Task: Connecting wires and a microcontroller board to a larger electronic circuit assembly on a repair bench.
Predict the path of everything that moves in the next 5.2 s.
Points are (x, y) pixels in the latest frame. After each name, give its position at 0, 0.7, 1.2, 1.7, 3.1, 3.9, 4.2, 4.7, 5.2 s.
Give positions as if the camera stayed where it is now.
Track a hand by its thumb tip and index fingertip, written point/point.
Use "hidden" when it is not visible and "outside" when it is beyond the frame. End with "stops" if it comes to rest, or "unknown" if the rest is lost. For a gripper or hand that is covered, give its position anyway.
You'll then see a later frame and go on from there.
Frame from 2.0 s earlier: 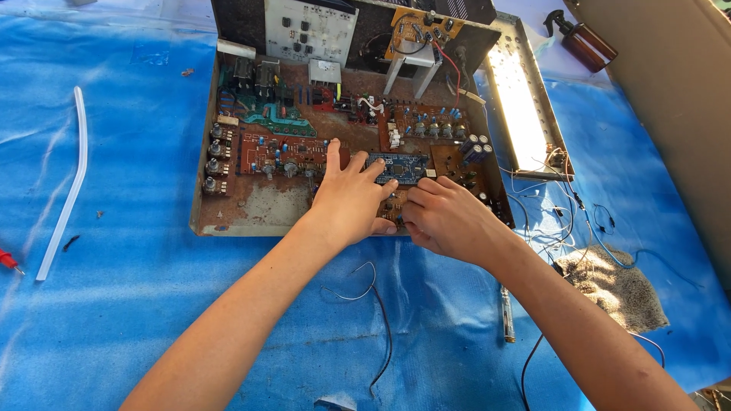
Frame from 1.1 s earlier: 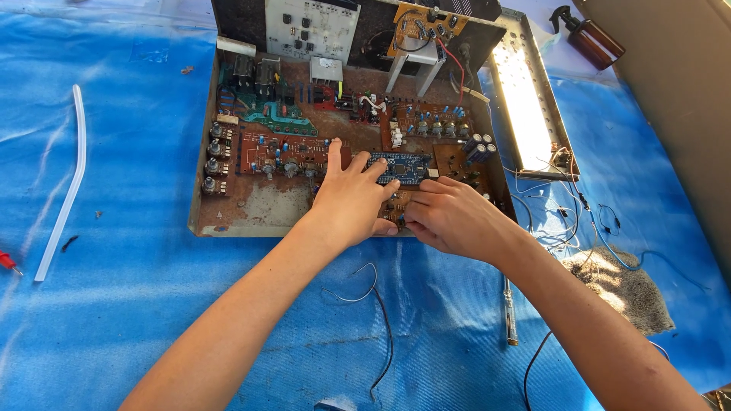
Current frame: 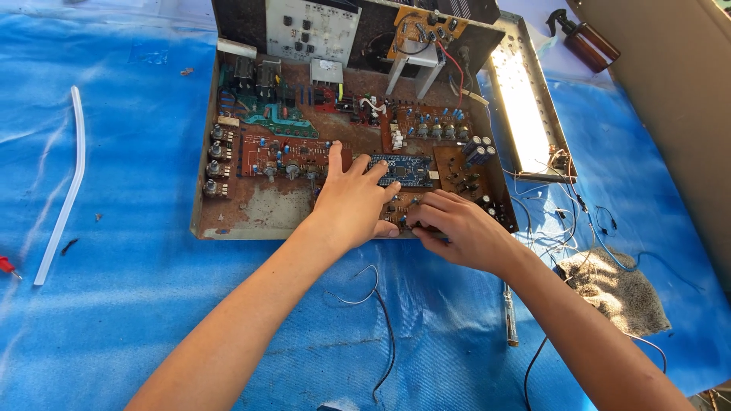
right hand: (414, 230)/(425, 234) (411, 228)/(410, 228) (410, 228)/(416, 228) (412, 227)/(417, 234) (422, 231)/(428, 234) (420, 228)/(425, 234) (421, 230)/(424, 235) (420, 227)/(420, 225) (418, 230)/(416, 223)

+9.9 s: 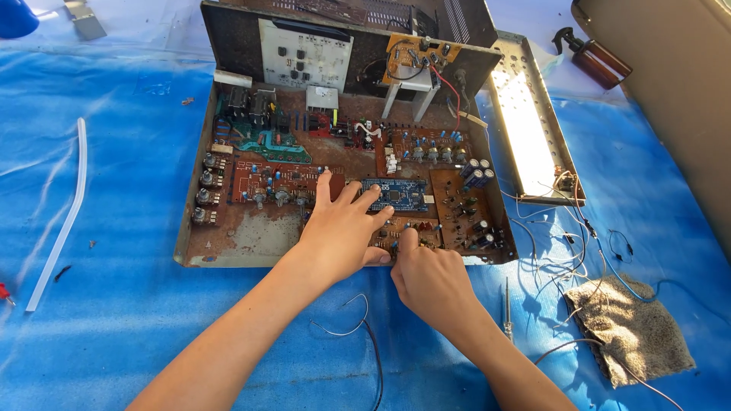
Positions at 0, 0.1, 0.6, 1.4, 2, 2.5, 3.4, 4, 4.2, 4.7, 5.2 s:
left hand: (386, 257)/(386, 216) (387, 257)/(386, 215) (388, 257)/(387, 216) (388, 258)/(390, 210) (386, 262)/(410, 202) (394, 253)/(403, 252) (392, 240)/(411, 248) (401, 242)/(407, 246) (404, 244)/(407, 242) (396, 244)/(403, 243) (402, 245)/(400, 250)
right hand: (405, 262)/(406, 257) (403, 262)/(406, 257) (428, 255)/(425, 252) (511, 203)/(511, 182) (418, 256)/(415, 229) (421, 258)/(417, 233) (422, 257)/(420, 235) stops

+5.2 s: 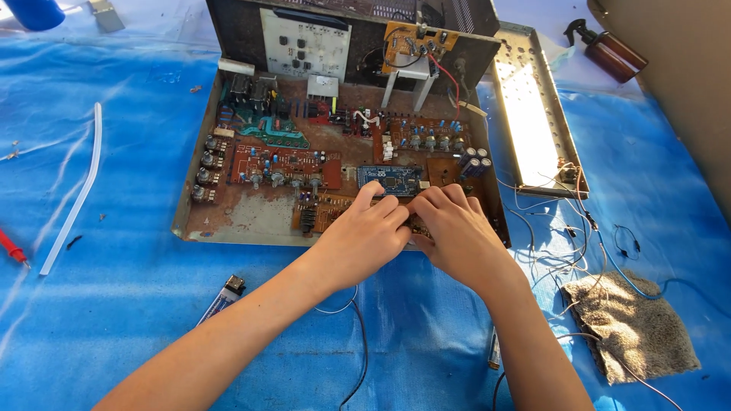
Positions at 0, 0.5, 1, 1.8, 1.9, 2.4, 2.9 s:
left hand: (393, 230)/(391, 235) (396, 225)/(391, 229) (376, 182)/(381, 175) (341, 199)/(370, 155) (323, 189)/(360, 149) (290, 155)/(331, 115) (302, 131)/(333, 96)
right hand: (417, 245)/(415, 221) (418, 244)/(415, 219) (413, 237)/(411, 219) (426, 196)/(418, 173) (424, 192)/(418, 170) (406, 248)/(403, 194) (407, 251)/(404, 191)

